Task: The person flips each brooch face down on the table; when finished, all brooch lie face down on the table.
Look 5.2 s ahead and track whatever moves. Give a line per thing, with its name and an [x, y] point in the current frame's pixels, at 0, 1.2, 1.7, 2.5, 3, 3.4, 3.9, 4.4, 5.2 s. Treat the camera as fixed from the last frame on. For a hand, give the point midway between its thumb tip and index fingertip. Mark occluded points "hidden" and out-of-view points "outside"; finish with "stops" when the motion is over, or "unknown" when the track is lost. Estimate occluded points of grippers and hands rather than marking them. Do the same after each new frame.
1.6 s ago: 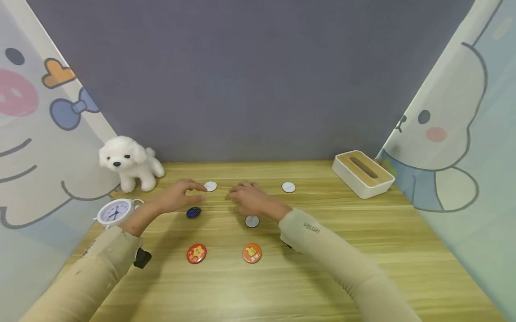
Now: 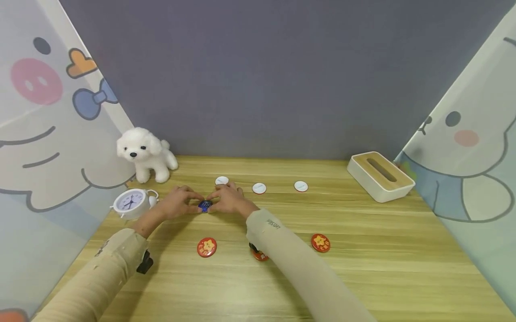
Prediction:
right hand: [202, 208] [201, 210] [205, 208] [206, 208] [206, 210] [207, 212] [208, 212] stops

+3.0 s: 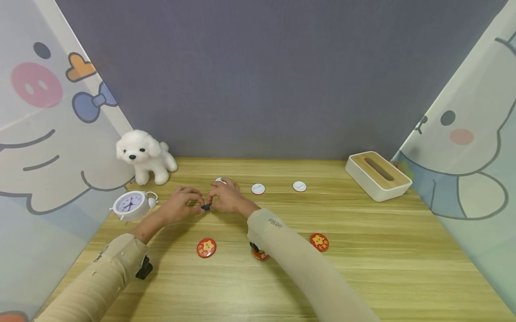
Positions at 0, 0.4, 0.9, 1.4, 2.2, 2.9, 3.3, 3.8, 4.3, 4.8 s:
left hand: [199, 212] [201, 214] [201, 216] [201, 216] [199, 215] [199, 215] [200, 211] [195, 233] [197, 249] [197, 252]
right hand: [205, 211] [206, 213] [208, 213] [209, 214] [208, 217] [208, 218] [207, 212] [212, 231] [210, 247] [205, 250]

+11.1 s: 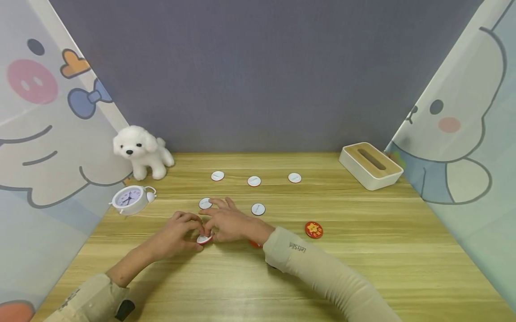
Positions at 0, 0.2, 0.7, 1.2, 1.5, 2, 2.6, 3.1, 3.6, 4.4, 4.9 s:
left hand: [198, 248] [198, 248] [197, 249] [197, 250] [197, 250] [207, 229] [243, 236] [251, 244] stops
right hand: [207, 246] [210, 242] [211, 243] [211, 243] [211, 243] [229, 218] [261, 235] [258, 241] stops

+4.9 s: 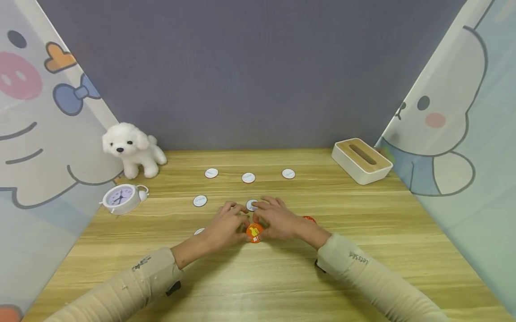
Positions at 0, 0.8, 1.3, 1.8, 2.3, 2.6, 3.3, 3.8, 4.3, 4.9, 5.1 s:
left hand: [248, 240] [248, 240] [248, 239] [249, 240] [249, 242] [249, 244] [248, 245] [248, 245] [248, 242] [280, 221] [291, 220]
right hand: [256, 237] [258, 234] [258, 233] [257, 237] [259, 239] [259, 242] [262, 242] [263, 243] [264, 240] [296, 219] [308, 220]

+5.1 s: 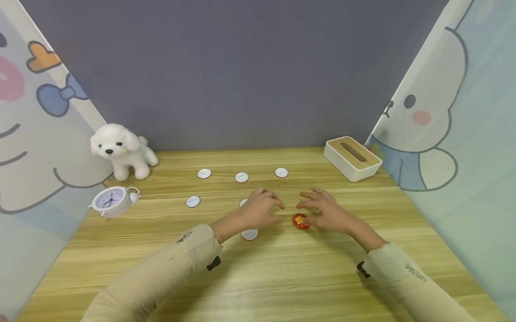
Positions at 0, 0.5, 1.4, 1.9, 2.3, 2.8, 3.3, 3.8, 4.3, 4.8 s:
left hand: [284, 218] [296, 223] [300, 225] [300, 226] [300, 226] [300, 226] [300, 226] [300, 226] [301, 228] [302, 232]
right hand: [301, 218] [306, 222] [303, 224] [304, 225] [305, 227] [305, 226] [306, 223] [309, 224] [310, 225] [310, 230]

